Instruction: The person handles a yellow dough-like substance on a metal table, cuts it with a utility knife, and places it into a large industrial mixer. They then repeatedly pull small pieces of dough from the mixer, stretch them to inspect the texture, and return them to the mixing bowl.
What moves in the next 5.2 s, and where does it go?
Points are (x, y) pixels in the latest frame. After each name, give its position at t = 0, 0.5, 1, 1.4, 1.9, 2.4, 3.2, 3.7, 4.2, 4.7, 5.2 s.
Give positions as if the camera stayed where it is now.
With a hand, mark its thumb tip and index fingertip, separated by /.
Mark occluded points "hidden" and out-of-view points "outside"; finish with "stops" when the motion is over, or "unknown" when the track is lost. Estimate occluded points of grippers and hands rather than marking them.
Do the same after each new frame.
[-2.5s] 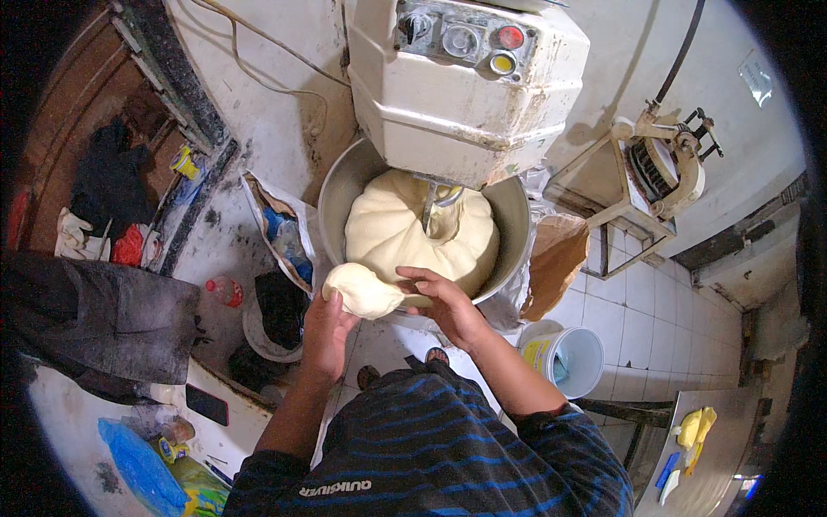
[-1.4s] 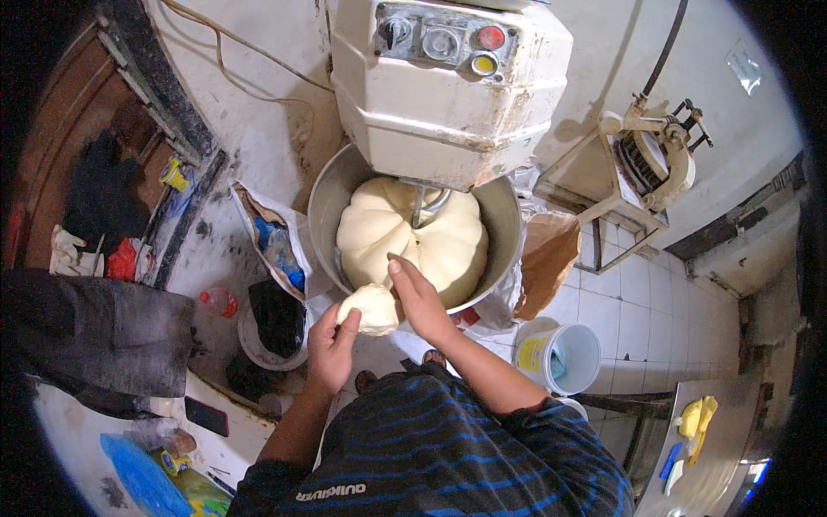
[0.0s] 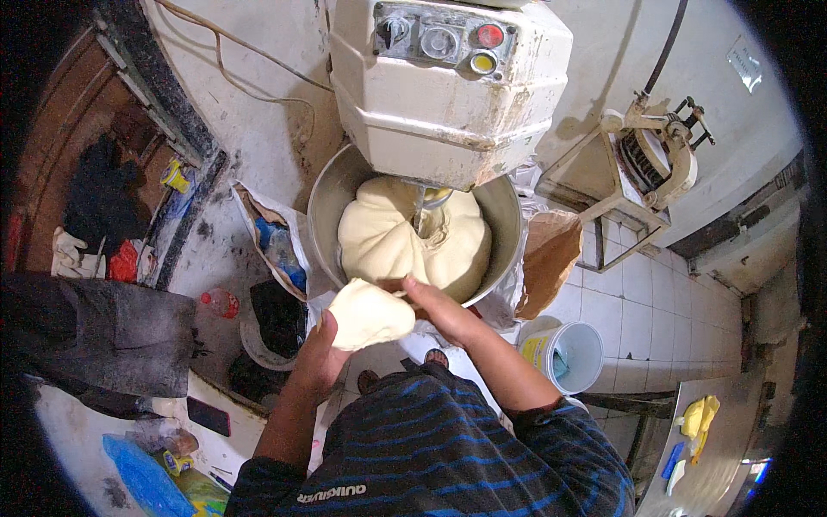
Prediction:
small piece of pale yellow dough: (370, 315) (375, 303) (374, 312) (391, 302) (369, 306) (379, 308) (376, 322) (375, 310) (393, 278) (379, 318) (364, 325)
left hand: (323, 306)/(360, 301) (303, 298)/(339, 283) (357, 320)/(356, 298) (311, 290)/(346, 286) (315, 291)/(346, 281) (353, 322)/(356, 303) (356, 318)/(377, 309) (321, 313)/(353, 294) (350, 324)/(359, 307) (316, 315)/(362, 294) (329, 313)/(363, 314)
right hand: (403, 276)/(378, 287) (428, 269)/(401, 276) (387, 289)/(382, 289) (404, 270)/(374, 271) (413, 280)/(403, 281) (412, 264)/(392, 274) (408, 265)/(400, 258) (417, 271)/(406, 272) (397, 297)/(391, 267) (406, 275)/(386, 267) (385, 340)/(379, 321)

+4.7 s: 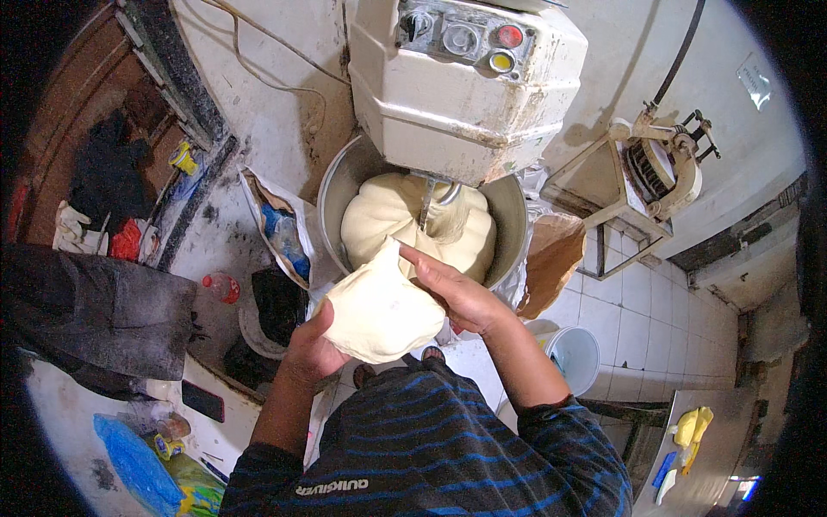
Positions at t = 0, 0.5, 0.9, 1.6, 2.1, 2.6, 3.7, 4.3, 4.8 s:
small piece of pale yellow dough: (381, 310) (366, 316) (354, 338) (492, 237) hidden hidden hidden hidden hidden
left hand: (322, 300)/(367, 282) (333, 301)/(366, 304) (307, 328)/(338, 323) (249, 360)/(261, 356) (272, 359)/(284, 358) (266, 352)/(276, 349) (265, 360)/(273, 358) (257, 363)/(268, 360) (264, 369)/(271, 369)
right hand: (414, 264)/(393, 256) (389, 328)/(385, 309) (347, 342)/(328, 308) (415, 278)/(421, 260) (461, 294)/(461, 286) (429, 290)/(432, 286) (387, 293)/(406, 268) (440, 274)/(446, 267) (390, 289)/(397, 283)

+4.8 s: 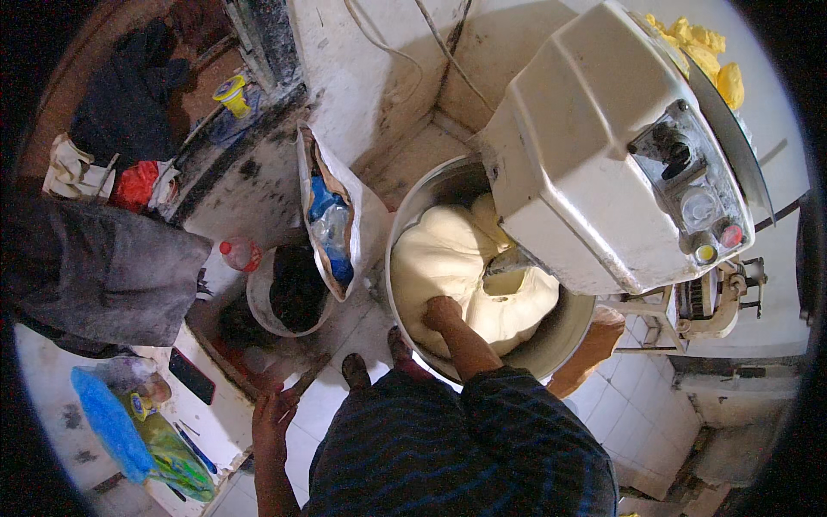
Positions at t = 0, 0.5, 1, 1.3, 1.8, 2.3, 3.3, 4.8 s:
small piece of pale yellow dough: hidden hidden hidden hidden hidden hidden (536, 299) (484, 420)
left hand: (278, 391)/(282, 384) (269, 379)/(279, 371) (276, 379)/(282, 372) (280, 378)/(289, 369) (279, 376)/(286, 369) (277, 380)/(284, 372) (273, 367)/(283, 361) (478, 419)/(490, 400)
right hand: (425, 317)/(432, 311) (474, 330)/(479, 327) (484, 338)/(490, 333) (460, 324)/(466, 320) (454, 311)/(465, 285) (479, 334)/(489, 308) (531, 304)/(541, 296) (505, 415)/(500, 410)

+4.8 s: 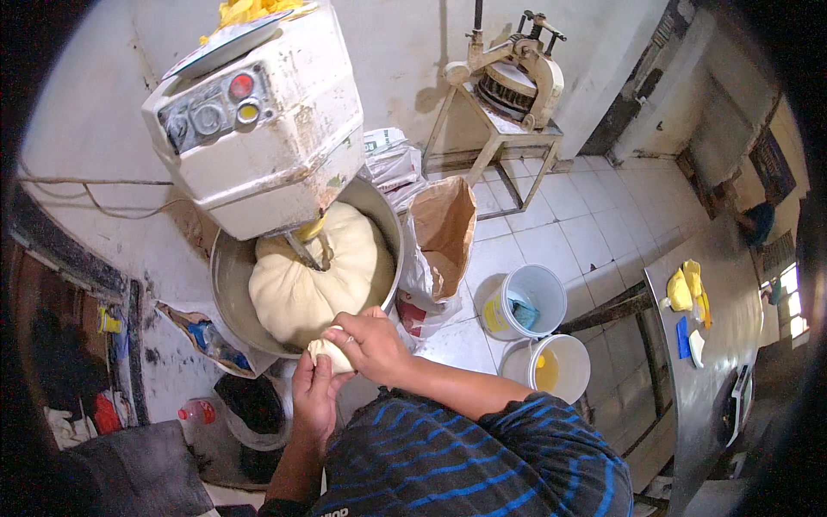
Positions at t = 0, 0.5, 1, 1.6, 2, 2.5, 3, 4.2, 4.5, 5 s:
small piece of pale yellow dough: (329, 354) (316, 346) (300, 382) (327, 382) (308, 371) (258, 366) (295, 376) (303, 380) (298, 384) (298, 357)
left hand: (318, 357)/(326, 338) (280, 364)/(291, 352) (295, 385)/(299, 380) (310, 383)/(318, 377) (295, 379)/(304, 363) (251, 384)/(255, 368) (289, 382)/(284, 371) (300, 387)/(274, 360) (282, 385)/(251, 357) (280, 370)/(290, 354)
right hand: (331, 337)/(336, 337) (362, 289)/(361, 292) (322, 377)/(316, 363) (322, 360)/(326, 362) (320, 364)/(306, 352) (337, 319)/(325, 311) (295, 376)/(304, 366) (302, 341)/(301, 309) (302, 382)/(301, 376) (308, 340)/(306, 344)

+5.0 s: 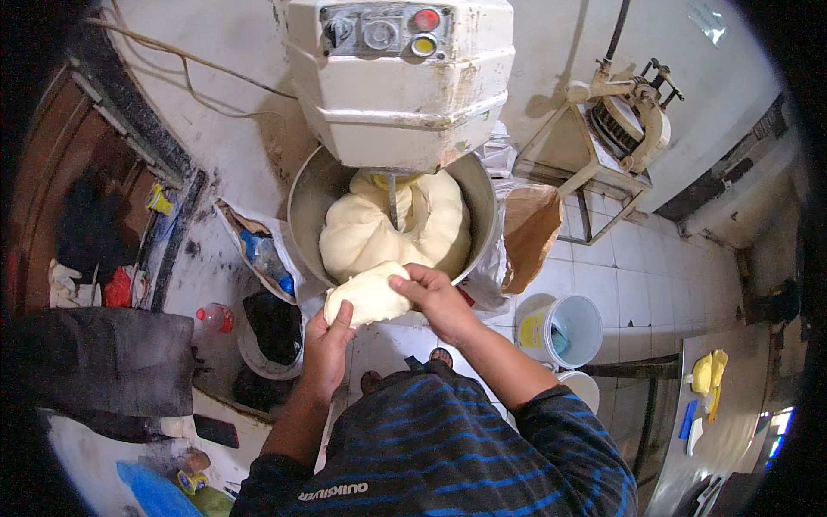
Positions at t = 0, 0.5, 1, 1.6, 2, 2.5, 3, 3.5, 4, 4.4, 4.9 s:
small piece of pale yellow dough: (368, 296) (360, 304) (383, 291) (364, 300) (366, 304) (381, 303) (365, 305) (367, 329) (460, 244) (452, 213) hidden
left hand: (345, 303)/(357, 292) (368, 324)/(362, 290) (331, 301)/(363, 294) (319, 293)/(331, 279) (359, 316)/(358, 297) (343, 310)/(375, 302) (317, 291)/(344, 283) (339, 339)/(345, 334) (270, 372)/(276, 366) stops
right hand: (389, 283)/(382, 287) (393, 283)/(392, 262) (403, 254)/(377, 263) (409, 287)/(416, 299) (368, 294)/(360, 298) (410, 265)/(371, 278) (414, 279)/(403, 279) (383, 324)/(374, 295) (451, 245)/(457, 232) (433, 268)/(436, 251) (412, 280)/(411, 269)

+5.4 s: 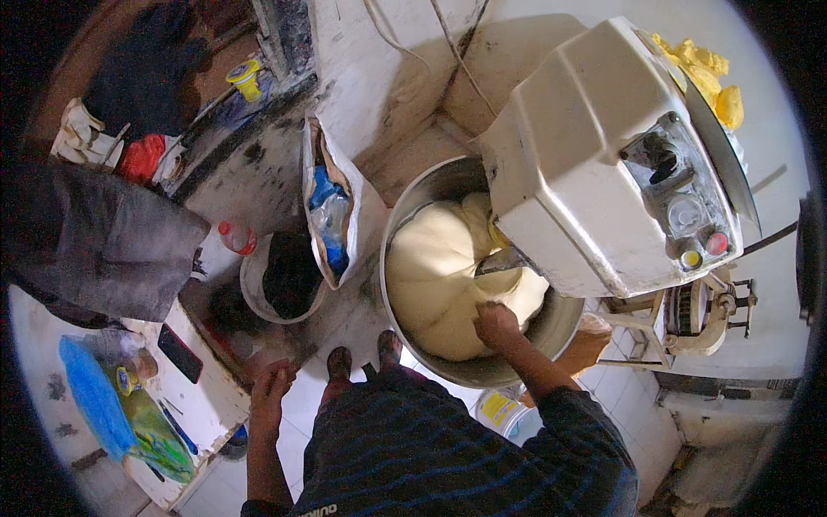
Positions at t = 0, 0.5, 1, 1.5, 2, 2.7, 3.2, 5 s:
left hand: (282, 372)/(287, 365) (278, 385)/(284, 377) (280, 379)/(287, 372) (279, 379)/(286, 373) (276, 386)/(283, 378) (284, 378)/(288, 370) (290, 374)/(293, 365) (265, 368)/(272, 358)
right hand: (474, 324)/(481, 311) (434, 324)/(436, 320) (451, 328)/(455, 324) (432, 300)/(445, 290) (441, 338)/(446, 334) (444, 325)/(448, 322) (438, 314)/(442, 310) (519, 312)/(534, 306)

